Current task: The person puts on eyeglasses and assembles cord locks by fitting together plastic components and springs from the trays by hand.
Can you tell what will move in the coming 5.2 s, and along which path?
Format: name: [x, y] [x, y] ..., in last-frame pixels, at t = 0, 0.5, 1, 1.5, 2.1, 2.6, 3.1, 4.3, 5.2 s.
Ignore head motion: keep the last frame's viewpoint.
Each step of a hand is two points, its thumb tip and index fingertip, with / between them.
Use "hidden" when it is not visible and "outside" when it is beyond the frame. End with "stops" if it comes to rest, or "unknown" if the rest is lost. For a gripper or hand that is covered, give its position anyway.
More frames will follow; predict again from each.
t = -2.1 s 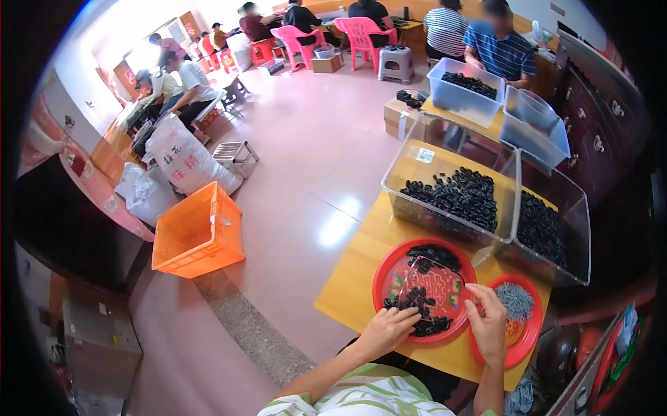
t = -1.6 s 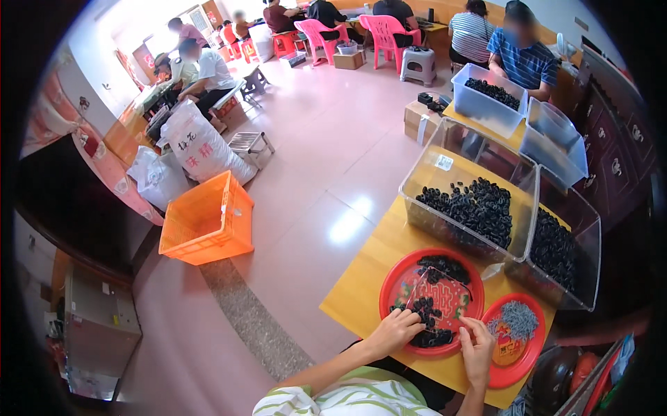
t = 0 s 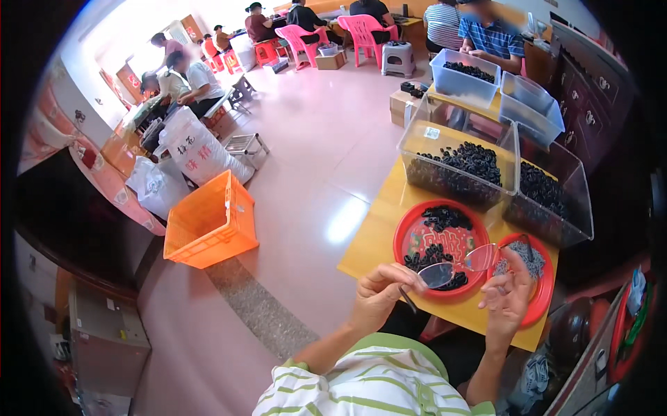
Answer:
thin-framed eyeglasses: [459, 266] [443, 284] [471, 266] [498, 299] hidden hidden hidden hidden hidden
left hand: [405, 287]/[409, 284] [374, 293]/[375, 290] [382, 277]/[379, 269] [405, 277]/[404, 278] [470, 339]/[467, 337] unknown
right hand: [482, 288]/[512, 252] [492, 302]/[499, 285] [517, 312]/[519, 310] [578, 348]/[559, 344] [592, 373]/[609, 372] [590, 354]/[608, 348] [570, 391]/[588, 388] [506, 302]/[511, 299] [511, 299]/[512, 297]

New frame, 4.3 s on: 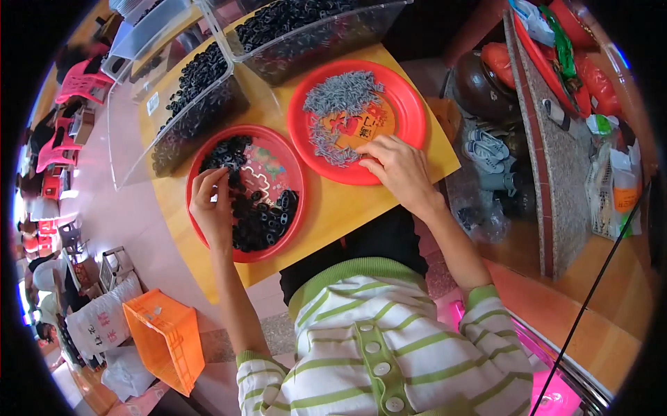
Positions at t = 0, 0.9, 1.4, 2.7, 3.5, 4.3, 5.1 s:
left hand: [225, 177]/[226, 171] [239, 196]/[239, 189] [316, 179]/[311, 164] [299, 195]/[308, 191] [260, 213]/[273, 194] [274, 214]/[278, 207] [275, 214]/[283, 210]
right hand: [366, 162]/[367, 153] [370, 149]/[370, 145] [391, 130]/[391, 127] [330, 177]/[325, 176] [290, 209]/[285, 203] [287, 209]/[280, 202] [291, 206]/[286, 204]

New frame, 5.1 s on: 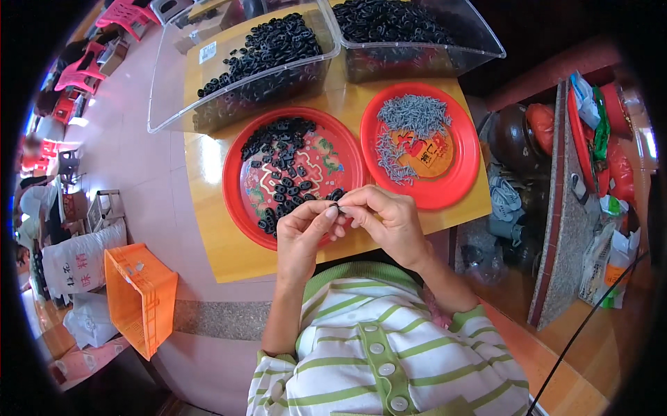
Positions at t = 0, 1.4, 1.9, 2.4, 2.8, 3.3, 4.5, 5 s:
black cord lock housing: [336, 209] [299, 210] [315, 198] [323, 203] [322, 202] [329, 200] [356, 210] hidden
black cord lock plunger: hidden [309, 196] [331, 192] [332, 192] [331, 194] [331, 196] hidden hidden
left hand: [330, 209]/[338, 208] [298, 212]/[305, 208] [311, 201]/[319, 196] [318, 206]/[323, 203] [317, 205]/[321, 203] [323, 206]/[330, 201] [351, 219]/[351, 205] [311, 184]/[302, 166]
right hand: [351, 207]/[347, 204] [321, 195]/[321, 186] [338, 199]/[333, 185] [342, 198]/[336, 182] [341, 198]/[333, 183] [341, 202]/[332, 193] [357, 221]/[355, 203] [404, 68]/[407, 50]

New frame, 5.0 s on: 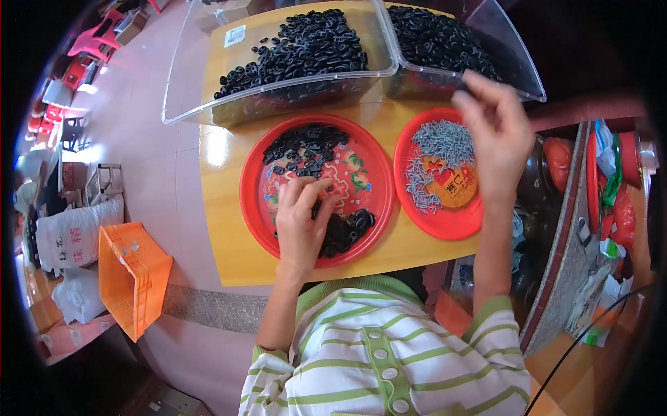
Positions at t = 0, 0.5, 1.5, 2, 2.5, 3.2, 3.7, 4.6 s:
black cord lock housing: hidden hidden [383, 231] [374, 229] [368, 222] [367, 219] [350, 226] [319, 238]
small metal spring: hidden hidden [398, 231] [378, 224] [374, 220] [374, 219] [376, 220] hidden
left hand: [335, 200]/[328, 181] [322, 188]/[319, 179] [379, 232]/[382, 227] [369, 230]/[375, 223] [362, 224]/[369, 217] [361, 221]/[368, 215] unknown
right hand: [457, 101]/[465, 83] [446, 189]/[448, 187] [408, 236]/[413, 228] [388, 228]/[393, 219] [384, 225]/[384, 218] [386, 222]/[383, 216] [385, 222]/[384, 218] [321, 196]/[307, 187]

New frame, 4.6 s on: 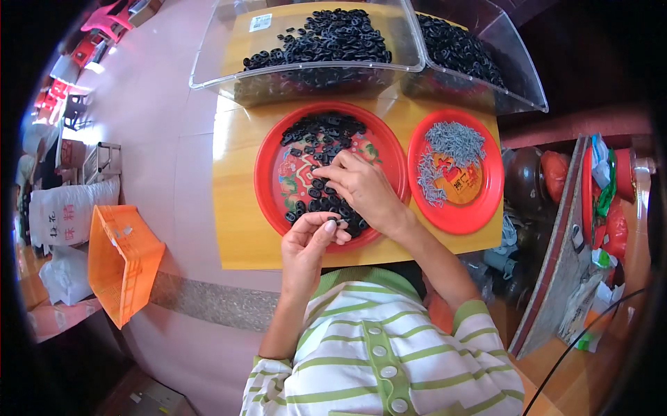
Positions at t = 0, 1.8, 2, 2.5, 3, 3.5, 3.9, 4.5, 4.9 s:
black cord lock housing: [333, 220] [356, 206] [357, 205] [361, 198] [381, 209] [417, 152] hidden hidden hidden
black cord lock housing: hidden hidden hidden hidden hidden hidden hidden [395, 213] [402, 231]
left hand: [329, 223]/[335, 216] [350, 207]/[354, 199] [352, 208]/[356, 198] [346, 197]/[353, 194] [371, 215]/[374, 200] [364, 195]/[363, 176] [332, 180]/[336, 167] [394, 219]/[390, 209] [402, 234]/[401, 229]
right hand: [337, 182]/[324, 171] [372, 206]/[368, 195] [371, 207]/[367, 199] [367, 208]/[372, 183] [385, 222]/[386, 204] [427, 161]/[426, 150] [493, 108]/[499, 98] [447, 203]/[450, 200] [449, 203]/[453, 200]

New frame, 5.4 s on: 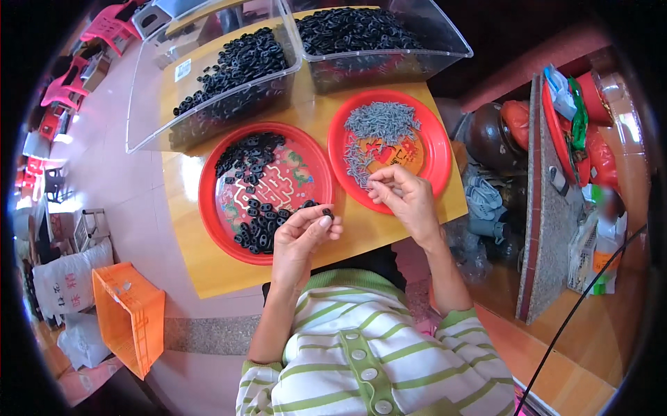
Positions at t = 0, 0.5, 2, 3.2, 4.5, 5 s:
black cord lock housing: [327, 213] [310, 209] [295, 220] [261, 236] [285, 208] [282, 208]
small metal spring: [368, 188] [312, 202] [297, 219] hidden hidden hidden
left hand: [324, 218]/[328, 209] [303, 212]/[309, 206] [288, 223]/[294, 216] [261, 241]/[262, 233] [283, 214]/[283, 207] [281, 211]/[282, 208]
right hand: [375, 187]/[372, 182] [323, 204]/[321, 200] [306, 220]/[299, 214] [271, 209]/[258, 203] [303, 196]/[301, 192] [299, 198]/[296, 193]

